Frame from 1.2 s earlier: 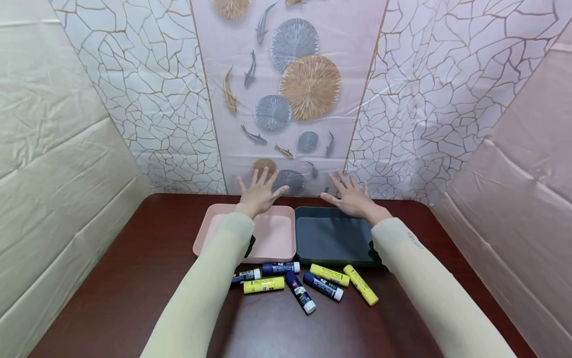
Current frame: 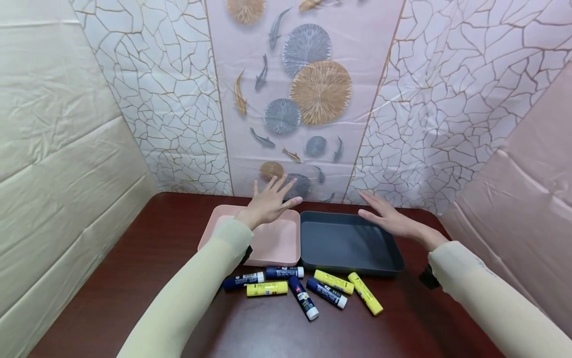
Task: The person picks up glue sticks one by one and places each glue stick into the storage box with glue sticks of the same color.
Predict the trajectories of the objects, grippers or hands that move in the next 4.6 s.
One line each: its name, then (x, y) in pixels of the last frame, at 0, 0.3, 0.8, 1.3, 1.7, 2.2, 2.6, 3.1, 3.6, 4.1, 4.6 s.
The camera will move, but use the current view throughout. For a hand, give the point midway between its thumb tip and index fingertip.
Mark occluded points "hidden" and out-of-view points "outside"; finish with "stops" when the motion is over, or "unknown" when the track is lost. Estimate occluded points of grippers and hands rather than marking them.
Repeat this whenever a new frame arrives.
right hand: (364, 202) (370, 204) (381, 209) (394, 215) (398, 218) (401, 223) (403, 227) (401, 230) (400, 234) (400, 238) (398, 240)

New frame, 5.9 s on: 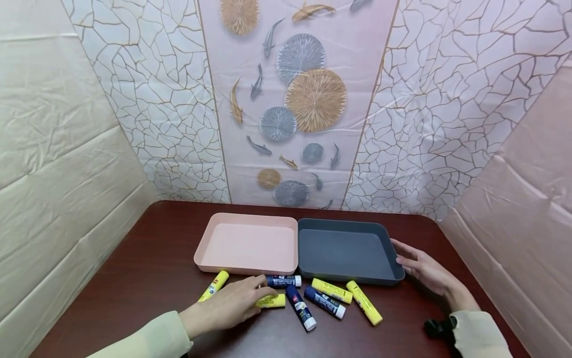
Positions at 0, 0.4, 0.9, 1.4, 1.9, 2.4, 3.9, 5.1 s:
yellow glue stick: (269, 300) (269, 300) (270, 300) (271, 301) (271, 300) (271, 299) (272, 259) (271, 226)
left hand: (277, 301) (277, 301) (278, 300) (278, 300) (278, 299) (278, 298) (278, 259) (277, 226)

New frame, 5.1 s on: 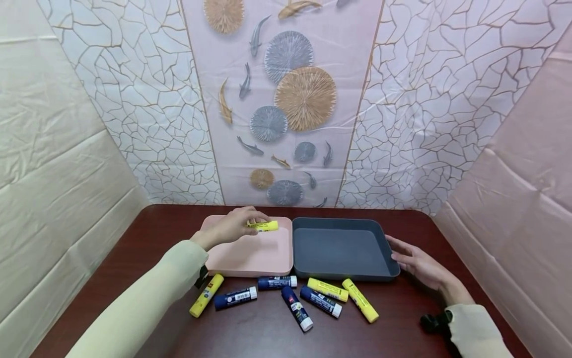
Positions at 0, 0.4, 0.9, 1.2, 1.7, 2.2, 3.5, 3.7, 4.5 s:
left hand: (271, 226) (269, 224) (268, 227) (268, 227) (267, 226) (268, 227) (266, 217) (263, 216) (235, 237)

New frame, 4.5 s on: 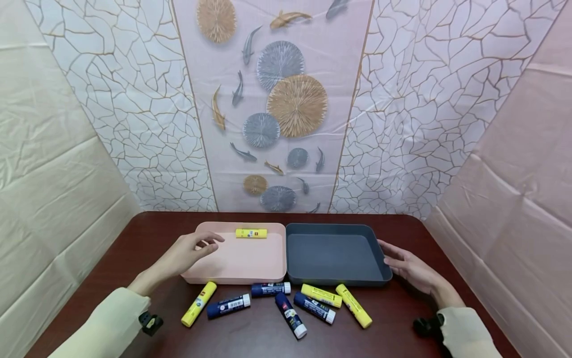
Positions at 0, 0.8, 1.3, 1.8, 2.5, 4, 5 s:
dark blue glue stick with white end: (229, 305) (229, 305) (229, 305) (229, 305) (234, 303) (237, 298) (263, 274)
left hand: (228, 243) (227, 259) (233, 272) (242, 289) (247, 299) (249, 296) (275, 272)

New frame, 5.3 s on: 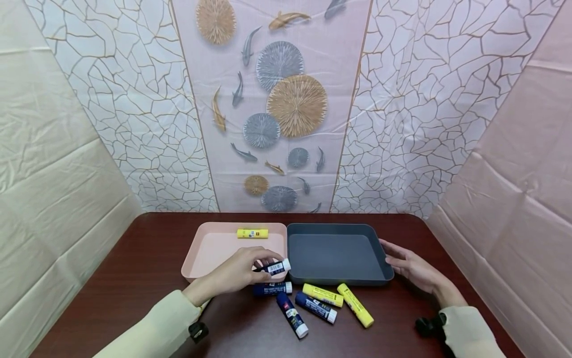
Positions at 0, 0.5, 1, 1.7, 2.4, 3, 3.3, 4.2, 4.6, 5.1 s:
dark blue glue stick with white end: (273, 268) (286, 259) (299, 249) (317, 237) (328, 232) (335, 230) (339, 229) (335, 238) (333, 241) (330, 245)
left hand: (284, 267) (296, 257) (309, 248) (325, 236) (335, 230) (342, 228) (345, 227) (342, 236) (339, 239) (337, 242)

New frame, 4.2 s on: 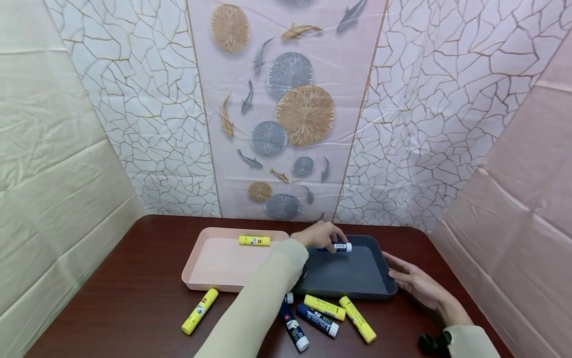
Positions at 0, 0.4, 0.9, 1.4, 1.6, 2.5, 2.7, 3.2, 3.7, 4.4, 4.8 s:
dark blue glue stick with white end: (339, 248) (336, 250) (333, 254) (331, 247) (329, 244) stops
left hand: (345, 245) (342, 249) (340, 251) (340, 241) (339, 238) (298, 228) (285, 230) (266, 238) (256, 243) (234, 265) (225, 276)

